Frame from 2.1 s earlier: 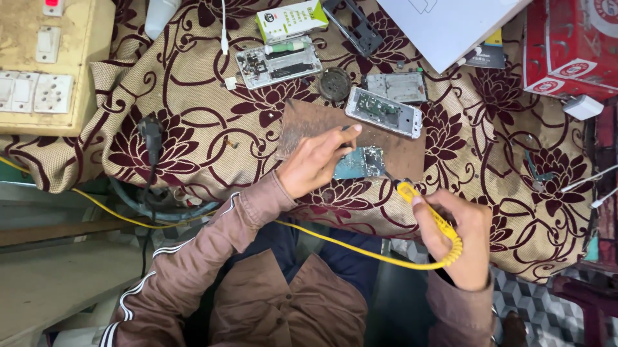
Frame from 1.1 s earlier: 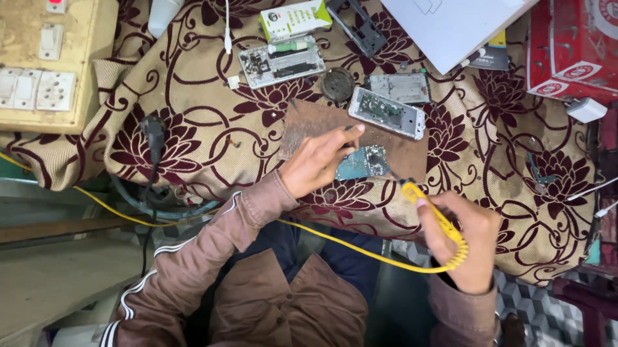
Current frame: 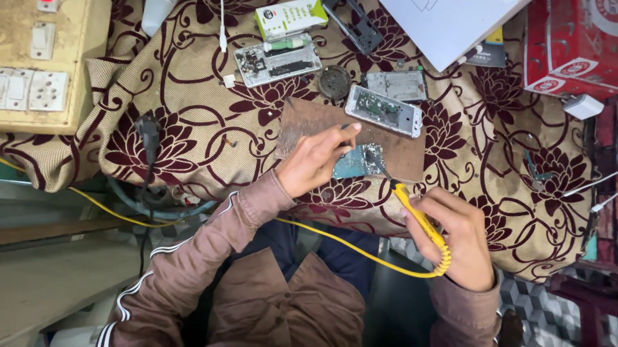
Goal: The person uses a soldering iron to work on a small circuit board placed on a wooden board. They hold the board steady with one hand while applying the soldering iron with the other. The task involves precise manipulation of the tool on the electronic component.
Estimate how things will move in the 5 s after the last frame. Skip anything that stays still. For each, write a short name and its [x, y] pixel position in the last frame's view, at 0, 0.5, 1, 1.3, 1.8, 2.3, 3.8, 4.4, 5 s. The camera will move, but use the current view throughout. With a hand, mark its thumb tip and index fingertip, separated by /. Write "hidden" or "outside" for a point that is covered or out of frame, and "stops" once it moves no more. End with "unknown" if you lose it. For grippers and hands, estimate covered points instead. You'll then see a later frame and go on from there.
yellow soldering iron: [412, 208] [422, 197] [416, 203] [411, 199] [410, 215] [425, 199] [426, 184] [436, 190] [436, 192]
right hand: [406, 215]/[411, 208] [420, 192]/[436, 221] [407, 207]/[413, 203] [407, 201]/[413, 206] [405, 218]/[412, 220] [431, 196]/[431, 212] [420, 191]/[418, 182] [440, 184]/[443, 197] [441, 185]/[441, 194]

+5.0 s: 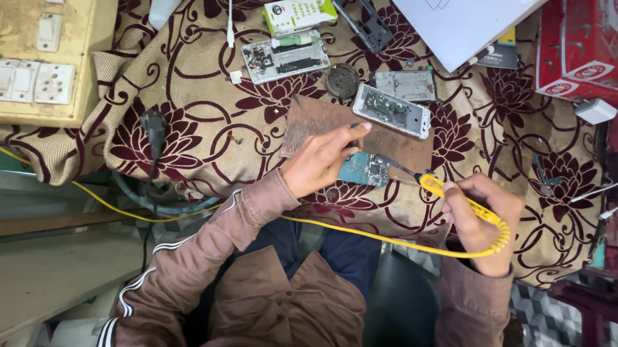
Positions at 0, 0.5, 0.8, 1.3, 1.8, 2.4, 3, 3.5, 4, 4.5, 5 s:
yellow soldering iron: [444, 192] [444, 198] [442, 200] [437, 203] [432, 208] [439, 201] [447, 201] [436, 203] [454, 193] [445, 163] [444, 174]
right hand: [450, 185]/[449, 194] [452, 192]/[450, 201] [450, 196]/[447, 207] [445, 199]/[444, 208] [428, 211]/[432, 205] [448, 191]/[445, 208] [454, 197]/[454, 205] [443, 200]/[444, 205] [464, 190]/[463, 196] [454, 159]/[451, 165] [449, 169]/[448, 180]

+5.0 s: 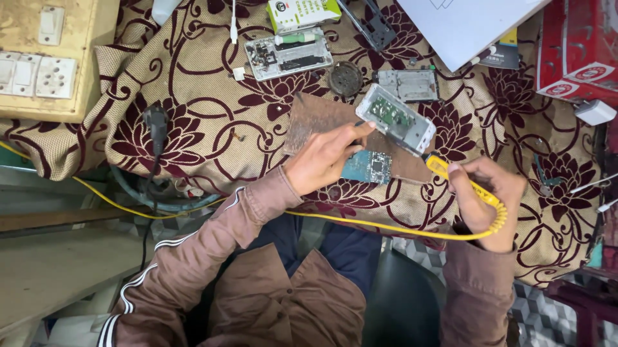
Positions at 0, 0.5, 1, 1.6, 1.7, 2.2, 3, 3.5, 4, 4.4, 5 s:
yellow soldering iron: [448, 173] [451, 197] [443, 205] [434, 208] [435, 208] [439, 204] [433, 200] [454, 212] [451, 213] stops
white phone frame with green circuitry: [395, 119] [397, 133] stops
right hand: [453, 168]/[452, 179] [460, 192]/[459, 197] [451, 201]/[452, 206] [434, 214]/[439, 206] [433, 215]/[437, 205] [447, 199]/[447, 213] [439, 196]/[438, 205] [464, 210]/[464, 214] [461, 212]/[462, 213] [457, 214]/[457, 214] [456, 216]/[457, 216]

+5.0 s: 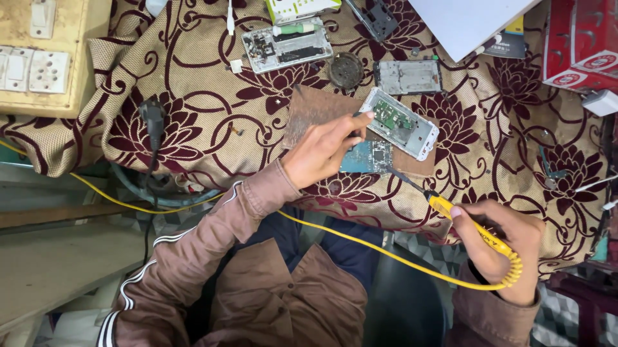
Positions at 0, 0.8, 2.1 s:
yellow soldering iron: [450, 211] [438, 197] [435, 193]
right hand: [457, 211]/[458, 211] [444, 196]/[446, 196] [445, 188]/[440, 206]

